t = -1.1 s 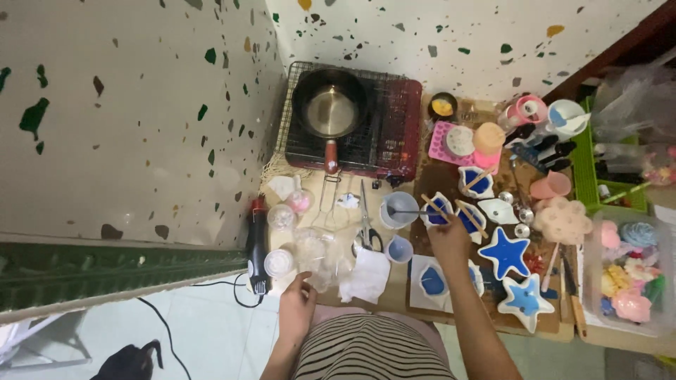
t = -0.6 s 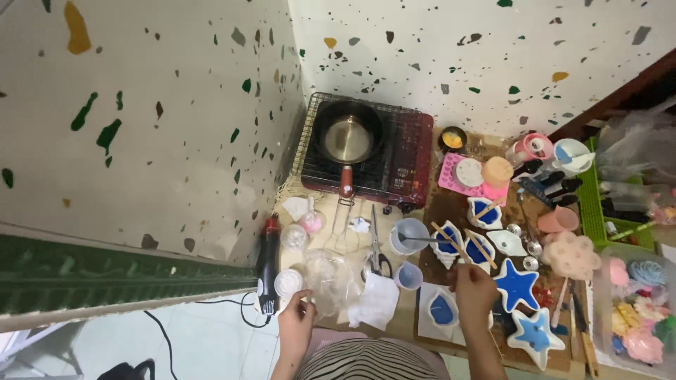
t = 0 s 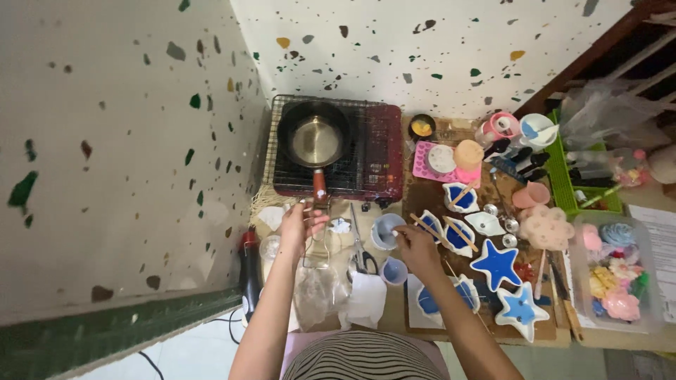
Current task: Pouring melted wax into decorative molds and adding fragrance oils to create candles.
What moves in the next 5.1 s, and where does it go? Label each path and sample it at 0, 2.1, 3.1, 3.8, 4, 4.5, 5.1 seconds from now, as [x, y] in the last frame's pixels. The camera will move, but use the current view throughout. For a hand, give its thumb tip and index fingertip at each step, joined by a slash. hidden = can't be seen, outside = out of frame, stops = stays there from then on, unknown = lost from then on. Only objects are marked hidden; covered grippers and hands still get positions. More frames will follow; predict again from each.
dark bottle with white label: [529, 165] [571, 137] outside outside outside outside [592, 289]
black bottle cap: [541, 157] [591, 133] outside outside outside outside [603, 214]
left hand: [301, 204]/[311, 204] [365, 281]/[363, 270] [672, 270]/[669, 232] [646, 269]/[642, 232] [630, 278]/[632, 247] [596, 301]/[611, 274] [522, 314]/[531, 282]
right hand: [399, 235]/[398, 229] [561, 144]/[565, 137] outside outside outside outside [587, 221]/[586, 204]

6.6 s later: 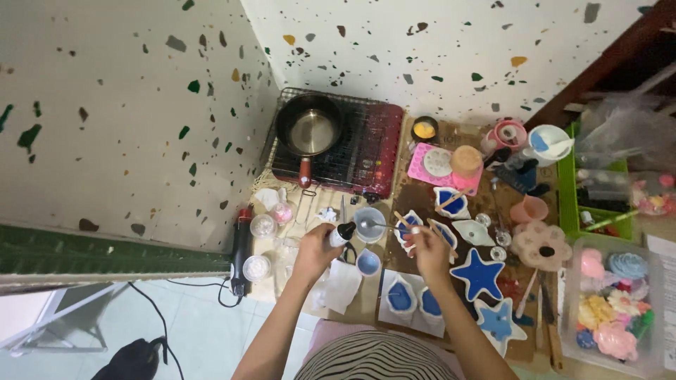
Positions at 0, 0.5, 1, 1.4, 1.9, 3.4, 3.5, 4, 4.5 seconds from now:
dark bottle with white label: [340, 235] [350, 226] stops
left hand: [340, 250]/[334, 231] [344, 239]/[343, 219] [343, 240]/[342, 221] [342, 240]/[342, 220] [342, 240]/[343, 220] [348, 234]/[343, 218] [349, 234]/[343, 218] stops
right hand: [413, 233]/[406, 230] [433, 231]/[421, 230] [432, 232]/[421, 231] [430, 231]/[420, 230] [428, 232]/[418, 231] [426, 240]/[418, 236] [426, 239]/[418, 236] [434, 231]/[425, 229] [435, 228]/[425, 226]

